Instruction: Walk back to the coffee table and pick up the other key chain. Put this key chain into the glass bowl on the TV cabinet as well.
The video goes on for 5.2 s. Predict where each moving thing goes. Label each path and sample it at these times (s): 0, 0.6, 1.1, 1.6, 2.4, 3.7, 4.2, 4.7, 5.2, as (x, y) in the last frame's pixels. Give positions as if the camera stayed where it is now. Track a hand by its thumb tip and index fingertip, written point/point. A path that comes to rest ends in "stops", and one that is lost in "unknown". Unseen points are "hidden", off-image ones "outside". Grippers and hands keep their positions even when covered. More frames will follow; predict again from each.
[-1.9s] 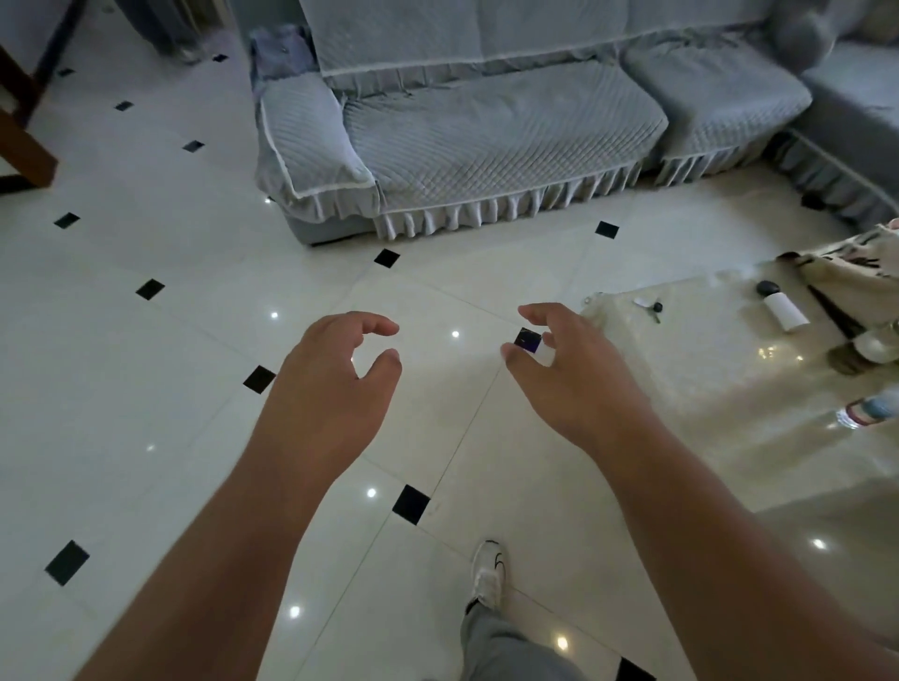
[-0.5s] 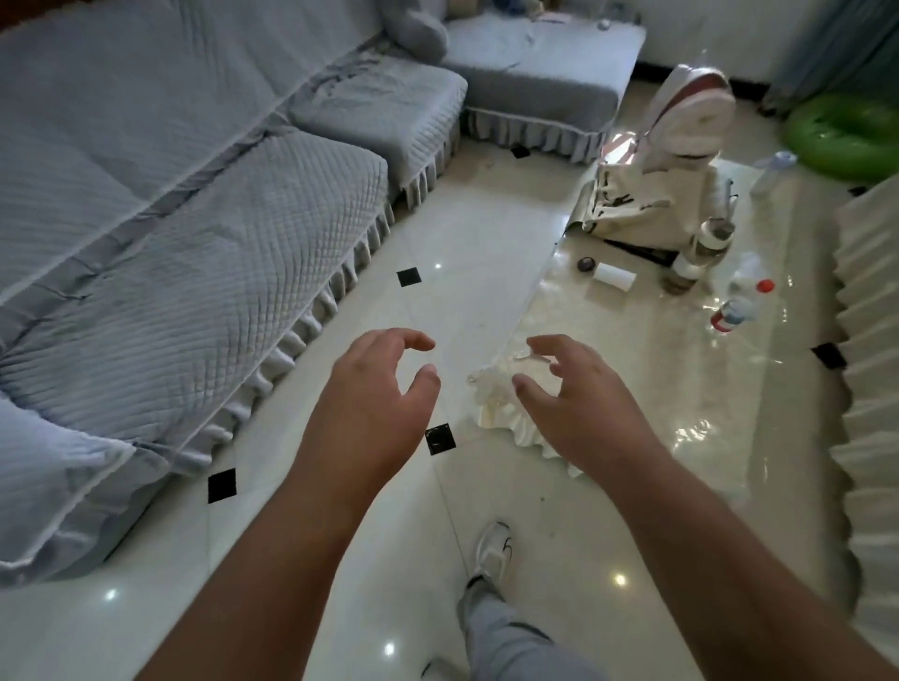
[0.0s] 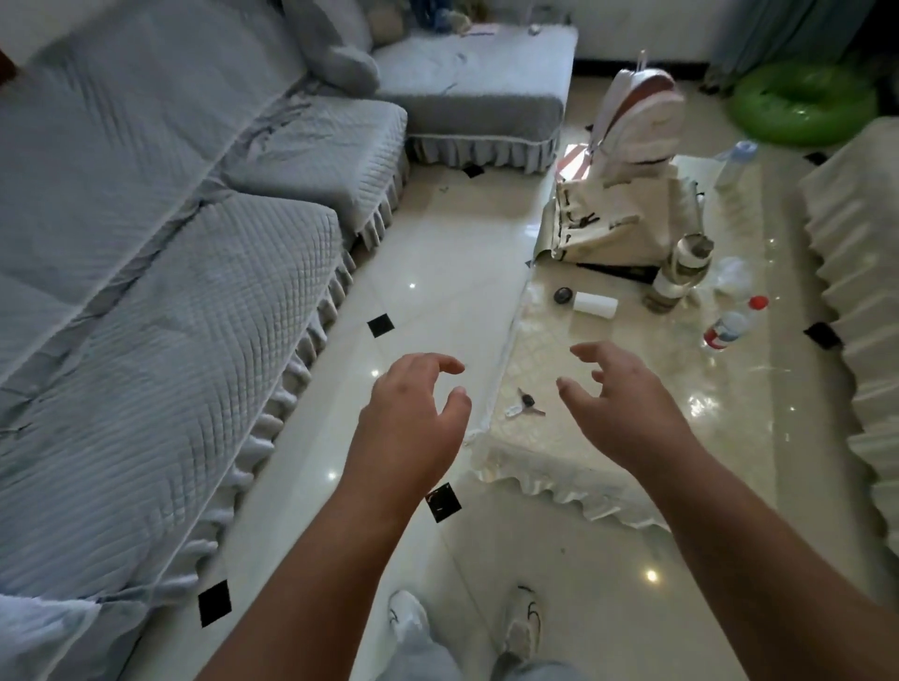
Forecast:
key with black plastic head: (527, 399) (527, 399) (527, 399) (527, 399) (527, 399) (529, 393) (562, 334) (657, 162) outside
key chain with white tag and metal key: (521, 410) (521, 410) (521, 410) (521, 410) (530, 406) (518, 356) (536, 309) (592, 163) (679, 129)
left hand: (460, 386)/(463, 366) (512, 282)/(519, 276) (538, 310)/(543, 305) (530, 359)/(532, 358) (527, 399)/(523, 396) (517, 355)/(518, 354) (534, 309)/(533, 309) (591, 163)/(590, 163) outside
right hand: (560, 375)/(572, 343) (586, 329)/(601, 316) (585, 352)/(593, 343) (568, 376)/(573, 367) (562, 396)/(564, 390) (531, 389)/(533, 387) (555, 332)/(562, 330) (654, 158)/(665, 156) outside

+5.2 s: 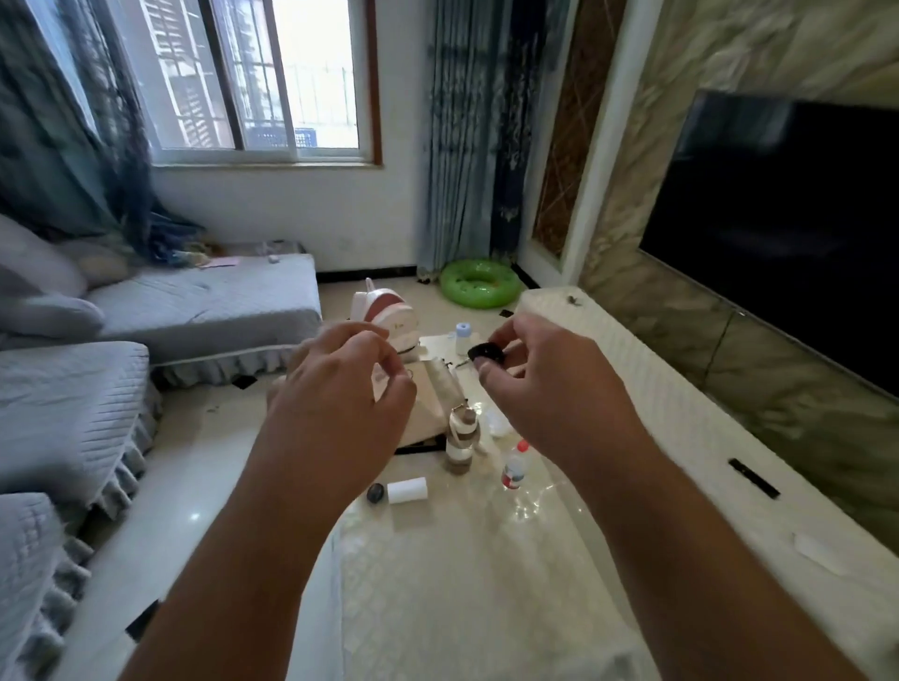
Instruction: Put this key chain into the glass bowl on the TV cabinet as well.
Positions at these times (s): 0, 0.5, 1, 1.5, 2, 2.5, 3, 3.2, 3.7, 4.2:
key with black plastic head: (485, 352) (637, 455) outside outside outside outside outside outside (829, 286) (769, 261)
key chain with white tag and metal key: (408, 449) (527, 455) (835, 557) outside outside outside outside (892, 341) (809, 281) (750, 268)
left hand: (403, 372)/(404, 375) (519, 445)/(517, 449) (784, 665)/(773, 658) outside outside outside outside (873, 350)/(866, 350) (790, 292)/(785, 292) (735, 280)/(731, 279)
right hand: (472, 361)/(483, 346) (622, 450)/(643, 440) outside outside outside outside outside outside (806, 294)/(804, 290) (751, 272)/(750, 269)

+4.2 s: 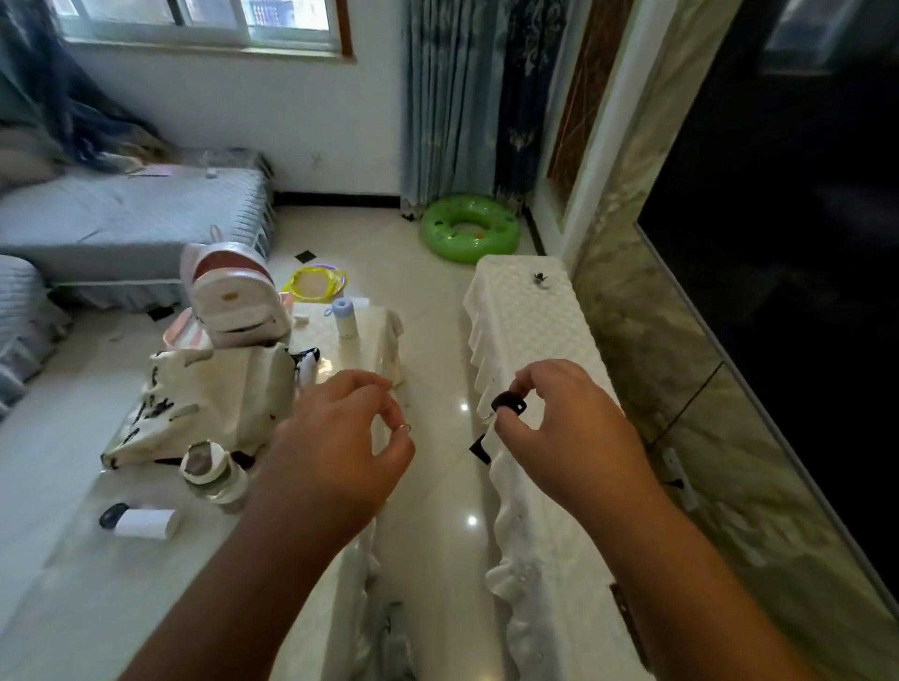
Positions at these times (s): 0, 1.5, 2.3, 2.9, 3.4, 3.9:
key with black plastic head: (507, 403) (472, 137) (492, 98) (537, 103) (563, 127) (568, 180)
key chain with white tag and metal key: (406, 428) (437, 137) (463, 94) (509, 98) (545, 122) (561, 166)
left hand: (410, 430)/(402, 427) (436, 138)/(433, 138) (463, 94)/(461, 94) (509, 97)/(507, 98) (545, 122)/(544, 122) (560, 166)/(559, 165)
right hand: (495, 405)/(505, 392) (469, 140)/(472, 139) (491, 106)/(494, 105) (534, 109)/(537, 110) (562, 134)/(565, 133) (567, 185)/(570, 186)

